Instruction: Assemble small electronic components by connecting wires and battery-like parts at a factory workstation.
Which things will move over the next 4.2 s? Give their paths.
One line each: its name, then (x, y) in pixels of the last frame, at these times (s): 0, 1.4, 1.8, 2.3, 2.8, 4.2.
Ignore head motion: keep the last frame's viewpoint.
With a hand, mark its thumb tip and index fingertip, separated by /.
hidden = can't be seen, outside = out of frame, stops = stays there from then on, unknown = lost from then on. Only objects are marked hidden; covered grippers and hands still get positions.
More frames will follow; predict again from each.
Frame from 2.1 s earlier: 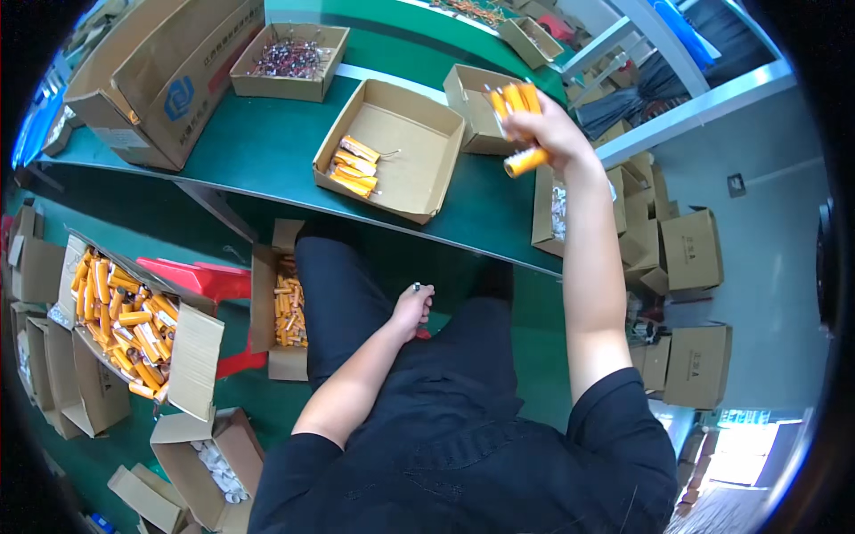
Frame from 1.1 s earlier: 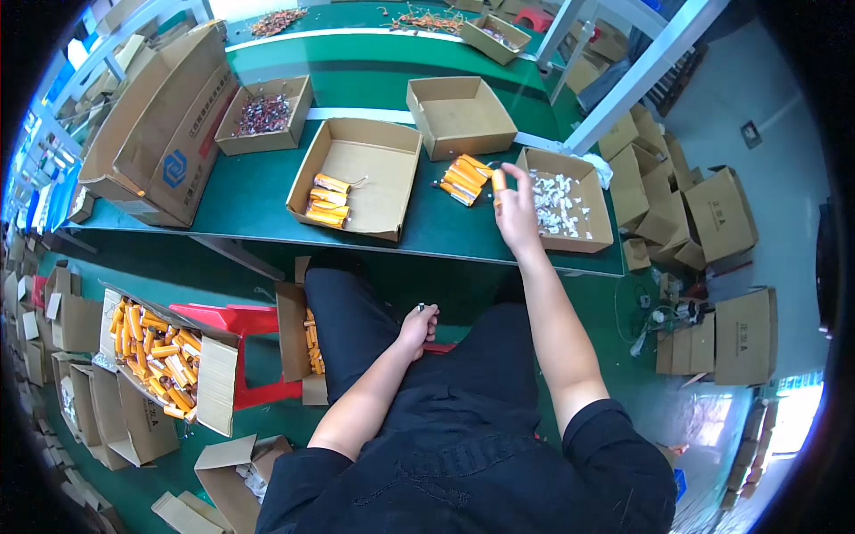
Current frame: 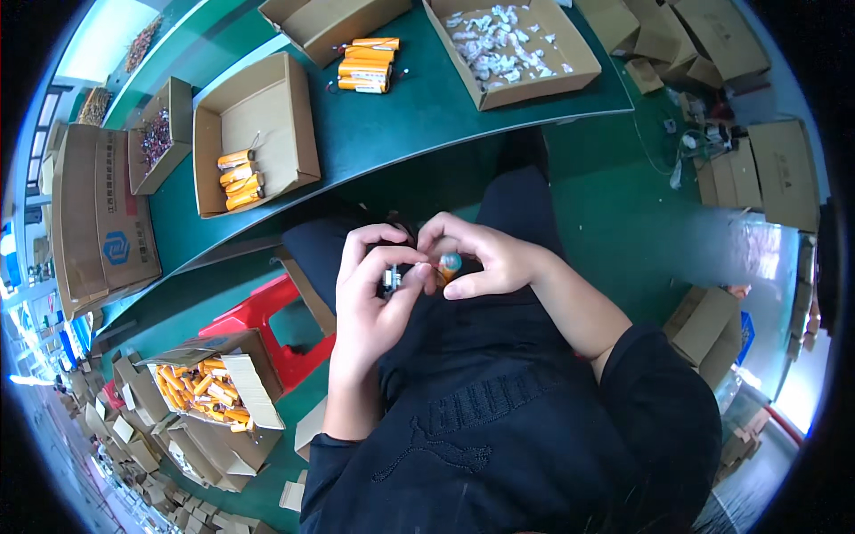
small black circuit board with white socket: (391, 279) (352, 313) (372, 331) (380, 334) (383, 331) (369, 308)
orange battery with wire lead: (448, 267) (445, 314) (441, 302) (437, 307) (442, 311) (433, 308)
left hand: (426, 274)/(422, 259) (329, 280)/(374, 257) (345, 293)/(359, 262) (351, 297)/(364, 270) (354, 295)/(368, 270) (328, 282)/(374, 256)
right hand: (445, 287)/(433, 263) (440, 296)/(433, 291) (408, 320)/(403, 319) (403, 327)/(402, 328) (407, 325)/(406, 327) (402, 319)/(400, 315)

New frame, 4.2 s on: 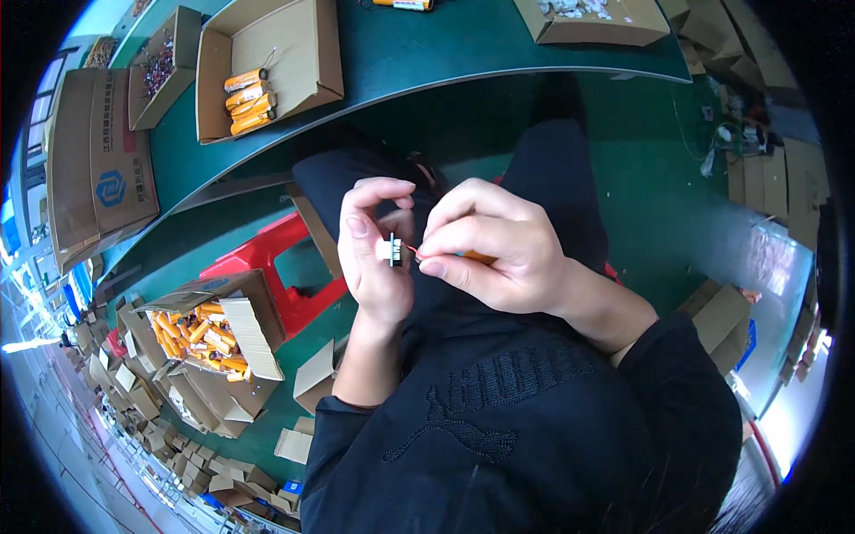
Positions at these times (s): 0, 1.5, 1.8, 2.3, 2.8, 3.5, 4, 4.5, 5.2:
small black circuit board with white socket: (393, 250) (325, 252) (417, 235) (420, 255) (401, 253) (386, 201) (362, 271) (328, 287) (340, 294)
orange battery with wire lead: (474, 255) (490, 200) (498, 201) (471, 207) (480, 208) (490, 188) (368, 196) hidden hidden
left hand: (344, 214)/(402, 187) (379, 236)/(348, 196) (473, 236)/(453, 204) (469, 231)/(439, 207) (473, 243)/(443, 210) (424, 194)/(425, 187) (387, 259)/(388, 251) (349, 273)/(344, 268) (352, 283)/(351, 280)
right hand: (435, 265)/(434, 260) (504, 162)/(476, 147) (530, 175)/(510, 151) (480, 230)/(480, 185) (471, 234)/(475, 187) (478, 172)/(468, 151) (372, 192)/(357, 168) (283, 70)/(278, 58) (276, 97)/(252, 106)

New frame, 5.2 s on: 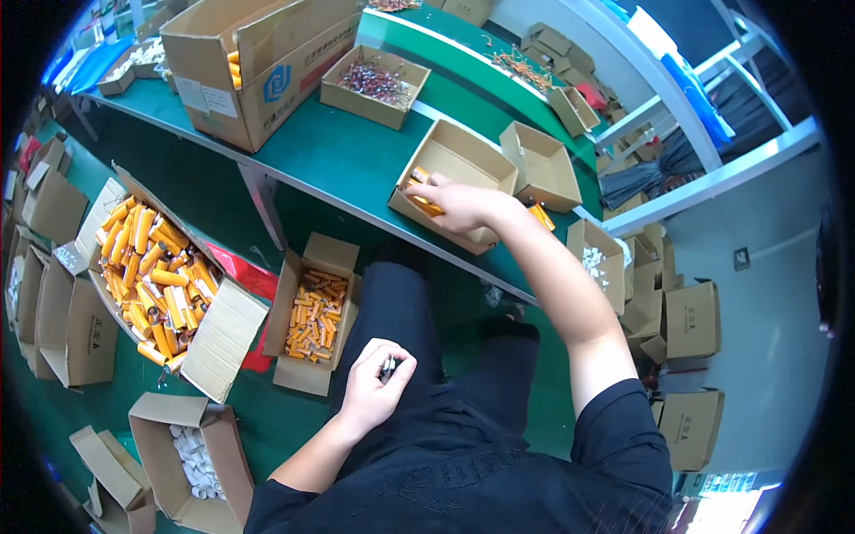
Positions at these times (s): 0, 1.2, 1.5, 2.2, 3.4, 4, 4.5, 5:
small black circuit board with white socket: (387, 367) (459, 345) (489, 340) (467, 336) (495, 356) (506, 361) stops
orange battery with wire lead: (426, 204) (535, 286) (522, 316) (515, 349) (539, 365) (530, 360) stops
left hand: (410, 365)/(407, 363) (487, 346)/(487, 333) (513, 344)/(515, 328) (488, 338)/(486, 333) (498, 327)/(504, 315) (501, 330)/(509, 319) (500, 334)/(508, 322) (499, 339)/(513, 332)
right hand: (436, 213)/(412, 197) (534, 301)/(528, 280) (514, 333)/(512, 316) (487, 349)/(495, 328) (528, 356)/(528, 356) (510, 365)/(511, 366) stops

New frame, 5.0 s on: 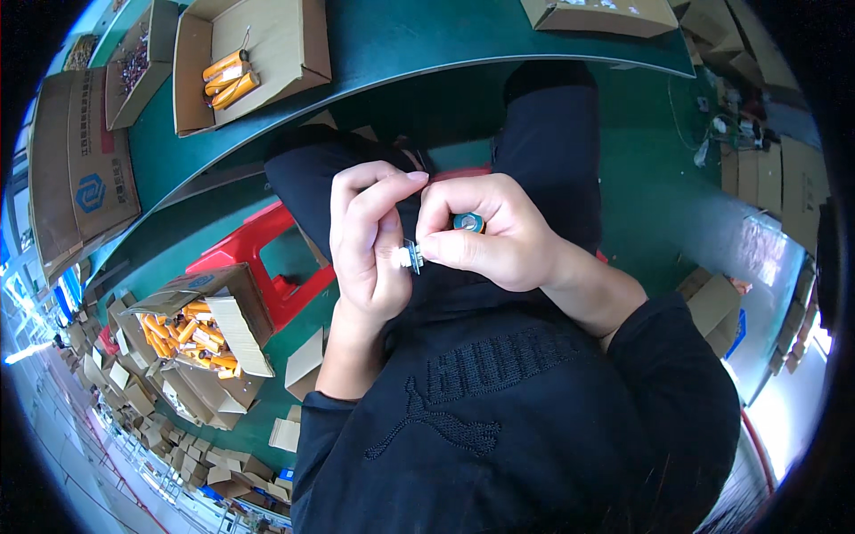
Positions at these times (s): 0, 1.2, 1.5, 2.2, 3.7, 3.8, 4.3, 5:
small black circuit board with white socket: (412, 256) (386, 229) (375, 230) (243, 301) hidden hidden hidden hidden
orange battery with wire lead: (468, 224) (463, 199) (454, 216) (389, 247) hidden hidden hidden hidden
left hand: (388, 213)/(414, 178) (381, 196)/(389, 171) (404, 212)/(413, 194) (210, 302)/(230, 270) (343, 258)/(376, 262) (351, 244)/(384, 248) (421, 114)/(450, 137) (409, 98)/(438, 107)
right hand: (432, 248)/(435, 251) (430, 211)/(428, 209) (428, 233)/(428, 233) (372, 227)/(358, 185) outside outside outside outside

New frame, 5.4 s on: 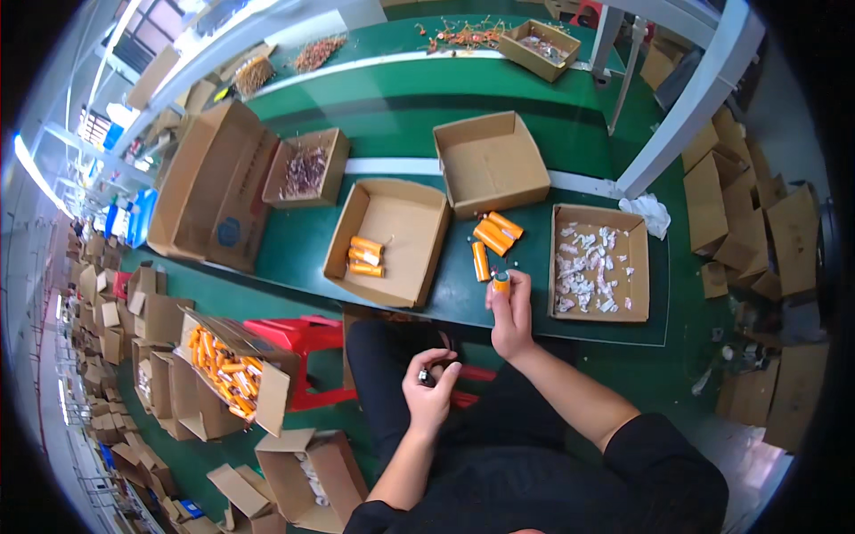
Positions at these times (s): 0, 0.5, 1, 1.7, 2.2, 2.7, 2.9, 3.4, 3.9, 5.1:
small black circuit board with white socket: (426, 376) (417, 420) (401, 429) (395, 436) (381, 433) (393, 439) (395, 437) (392, 432) (394, 433) (403, 439)
orange battery with taped wire lead: (501, 284) (464, 398) (439, 416) (436, 417) (432, 428) (436, 428) (437, 429) (436, 421) (444, 412) (434, 414)
left hand: (453, 365)/(442, 351) (453, 414)/(437, 395) (429, 429)/(422, 414) (419, 426)/(405, 429) (415, 434)/(403, 420) (425, 441)/(426, 428) (426, 438)/(426, 426) (427, 427)/(426, 419) (425, 425)/(422, 415) (421, 421)/(413, 416)
right hand: (485, 296)/(495, 277) (470, 407)/(466, 387) (440, 425)/(438, 409) (438, 427)/(435, 411) (433, 433)/(432, 418) (434, 438)/(435, 424) (435, 437)/(435, 422) (434, 431)/(433, 414) (443, 418)/(443, 398) (431, 421)/(434, 408)

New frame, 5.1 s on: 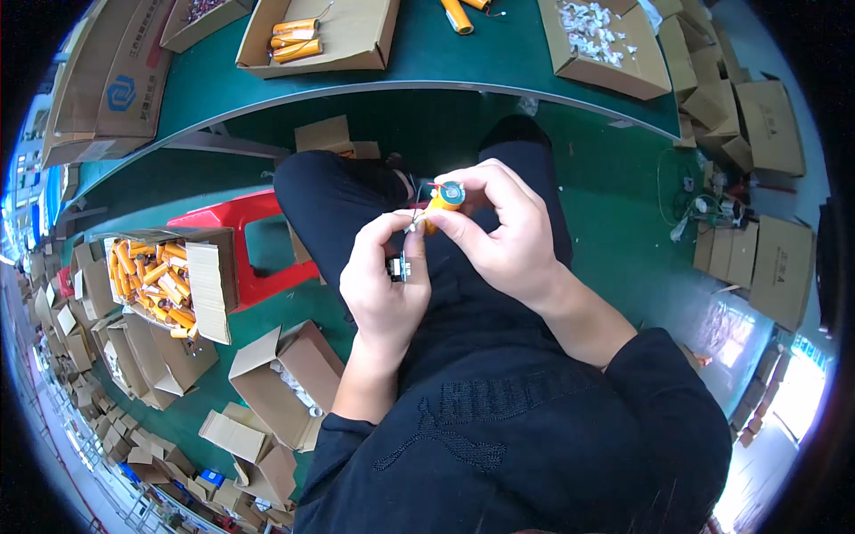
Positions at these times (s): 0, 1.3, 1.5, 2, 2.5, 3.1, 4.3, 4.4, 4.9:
small black circuit board with white socket: (398, 267) (339, 267) (335, 266) (342, 275) (348, 269) (353, 270) (349, 265) (351, 269) (370, 278)
orange battery with taped wire lead: (442, 206) (430, 220) (433, 220) (439, 218) (436, 230) (444, 225) (443, 221) (448, 221) (456, 246)
left hand: (420, 230)/(407, 218) (398, 246)/(369, 219) (394, 248)/(366, 220) (396, 277)/(367, 220) (410, 262)/(383, 217) (416, 274)/(389, 220) (407, 255)/(384, 222) (408, 256)/(383, 220) (420, 277)/(404, 227)
right hand: (440, 219)/(442, 192) (429, 231)/(429, 200) (432, 231)/(432, 200) (433, 234)/(437, 201) (435, 246)/(437, 212) (443, 240)/(443, 209) (445, 237)/(445, 207) (446, 238)/(447, 207) (444, 244)/(440, 228)

